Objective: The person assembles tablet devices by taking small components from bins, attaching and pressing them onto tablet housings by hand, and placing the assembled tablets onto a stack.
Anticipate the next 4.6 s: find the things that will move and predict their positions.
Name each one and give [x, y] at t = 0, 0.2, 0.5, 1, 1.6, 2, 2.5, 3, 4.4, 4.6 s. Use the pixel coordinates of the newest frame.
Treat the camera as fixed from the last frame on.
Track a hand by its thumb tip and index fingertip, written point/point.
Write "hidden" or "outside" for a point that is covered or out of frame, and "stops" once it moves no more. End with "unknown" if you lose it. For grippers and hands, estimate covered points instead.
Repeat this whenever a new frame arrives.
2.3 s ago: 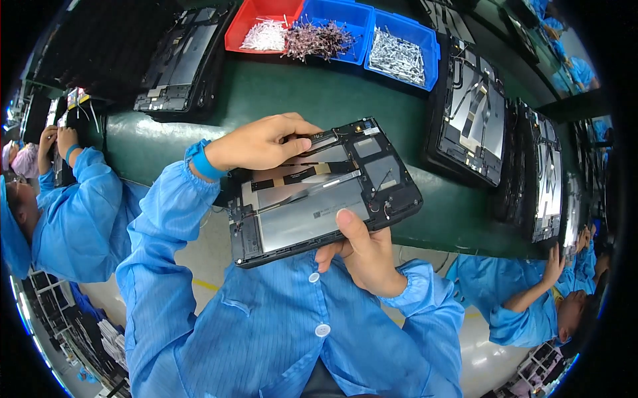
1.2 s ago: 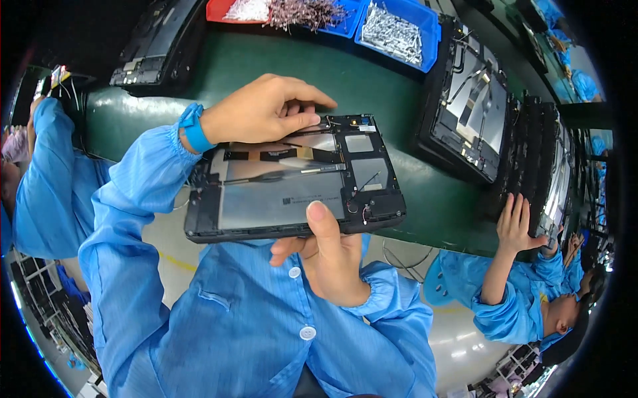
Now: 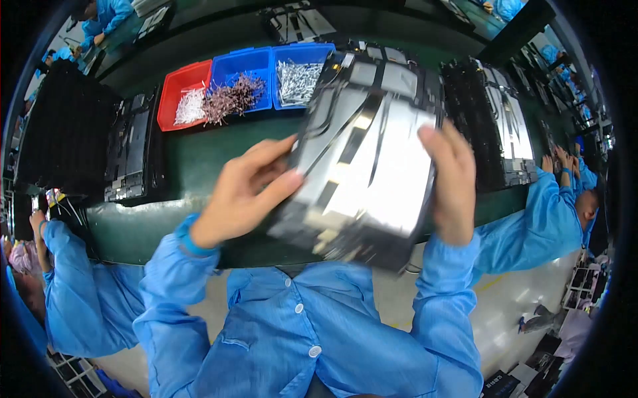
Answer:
open black tablet housing: [361, 159] [403, 92] [395, 95] [401, 91] [249, 157] [86, 134] [100, 137] [95, 134] stops
stack of black tablet housings: [392, 112] [392, 112] [392, 112] [397, 105] [276, 149] [102, 145] [113, 149] [117, 140] stops
open black tablet housing: [299, 24] [299, 24] [299, 24] [299, 24] [299, 24] [299, 24] [299, 24] [267, 33] [316, 218] [313, 221]
left hand: [299, 179]/[297, 139] [369, 102]/[351, 81] [368, 116]/[345, 94] [384, 118]/[355, 123] [224, 240]/[205, 176] [64, 153]/[84, 147] [73, 191]/[91, 175] [209, 184]/[205, 173] [209, 152]/[213, 150] [254, 212]/[258, 208]
right hand: [426, 122]/[415, 115] [444, 79]/[442, 78] [431, 99]/[432, 99] [447, 128]/[440, 122] [350, 252]/[374, 195] [100, 152]/[129, 120] [113, 156]/[156, 124] [260, 34]/[276, 36] [338, 258]/[352, 234] [333, 202]/[350, 186]

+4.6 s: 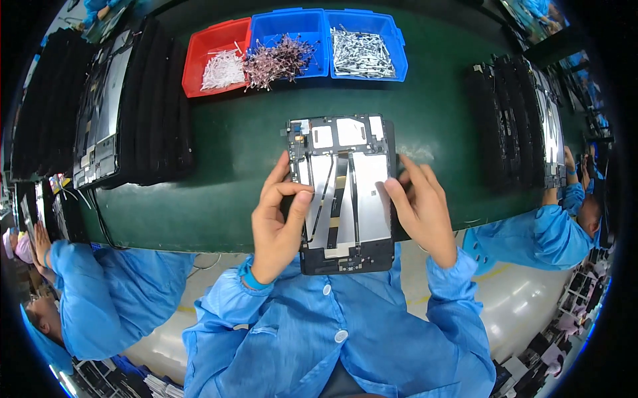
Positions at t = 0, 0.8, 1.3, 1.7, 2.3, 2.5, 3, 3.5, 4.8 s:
thin small button strip: hidden [311, 183] [305, 164] [305, 163] [304, 164] [303, 164] hidden hidden hidden
left hand: [305, 191]/[308, 186] [303, 187]/[300, 177] [293, 165]/[292, 161] [298, 166]/[293, 166] [296, 169]/[293, 168] [294, 170]/[290, 168] [303, 163]/[294, 160] [305, 160]/[297, 158] [316, 152]/[314, 141]
right hand: [389, 183]/[402, 167] [322, 193]/[321, 183] [321, 172]/[323, 167] [317, 172]/[320, 166] [316, 174]/[321, 167] [315, 175]/[322, 168] [327, 166]/[332, 163] [357, 62]/[354, 56] [330, 139]/[328, 136]

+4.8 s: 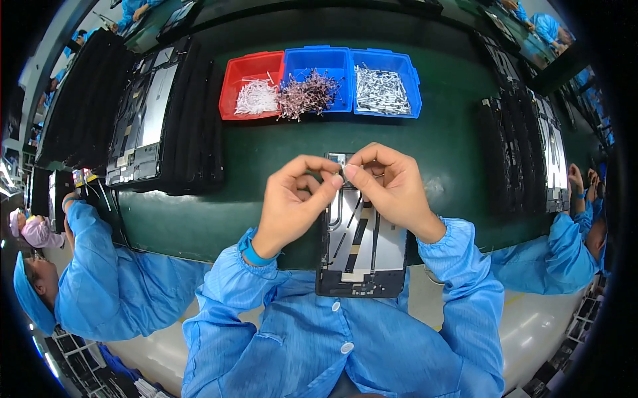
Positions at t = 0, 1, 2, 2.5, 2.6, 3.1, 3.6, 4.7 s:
open black tablet housing: [363, 227] [364, 225] [340, 156] [346, 158] [347, 159] [351, 161] [361, 166] [454, 140]
small silver-white button strip: [344, 172] [388, 173] [372, 210] [374, 216] [376, 218] [379, 220] [392, 225] hidden
left hand: [338, 181]/[337, 170] [338, 222]/[322, 197] [343, 197]/[336, 171] [351, 203]/[338, 199] [352, 201]/[340, 199] [353, 203]/[347, 200] [356, 199]/[340, 159] [372, 176]/[365, 157]
right hand: [351, 169]/[349, 166] [388, 180]/[391, 180] [378, 211]/[377, 207] [380, 218]/[383, 212] [381, 219]/[385, 216] [385, 220]/[391, 216] [398, 209]/[403, 188] [486, 160]/[477, 151]

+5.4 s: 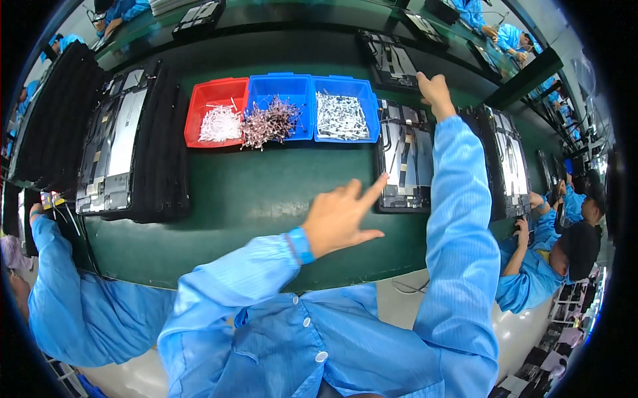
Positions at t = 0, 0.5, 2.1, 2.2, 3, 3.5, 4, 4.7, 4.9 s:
open black tablet housing: [391, 62] [383, 50] [325, 251] stops
thin small button strip: hidden hidden [272, 183] [283, 215] [296, 234] [291, 231] [284, 229] stops
left hand: [379, 230]/[381, 179] [399, 214]/[396, 178] [258, 178]/[260, 170] [271, 214]/[275, 202] [281, 234]/[284, 224] [274, 238]/[284, 227] [276, 231]/[273, 227] stops
right hand: [422, 70]/[436, 68] [414, 56]/[415, 63] [353, 249]/[368, 235] [351, 233]/[371, 211] [328, 216]/[344, 185] [302, 239]/[303, 235] [299, 236]/[299, 232] [297, 238]/[299, 233] [293, 239]/[303, 236]

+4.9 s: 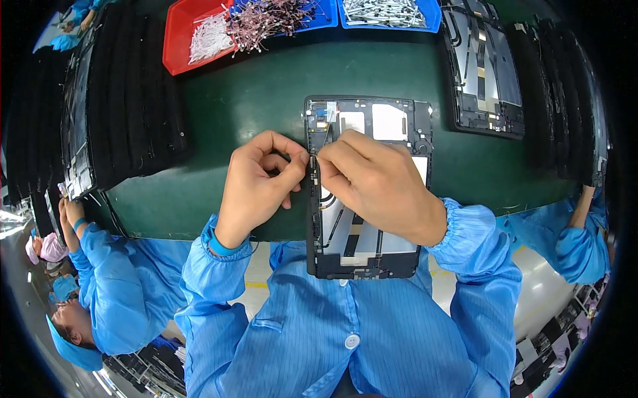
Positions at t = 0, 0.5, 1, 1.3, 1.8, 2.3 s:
small silver-white button strip: hidden hidden hidden hidden [355, 30] outside
left hand: [305, 159]/[300, 157] [309, 159]/[299, 157] [315, 156]/[308, 149] [314, 148]/[306, 146] [312, 79]/[320, 86] outside
right hand: [326, 171]/[340, 168] [341, 168]/[347, 164] [391, 2]/[391, 0] [379, 7]/[379, 4] [378, 39]/[377, 29] outside

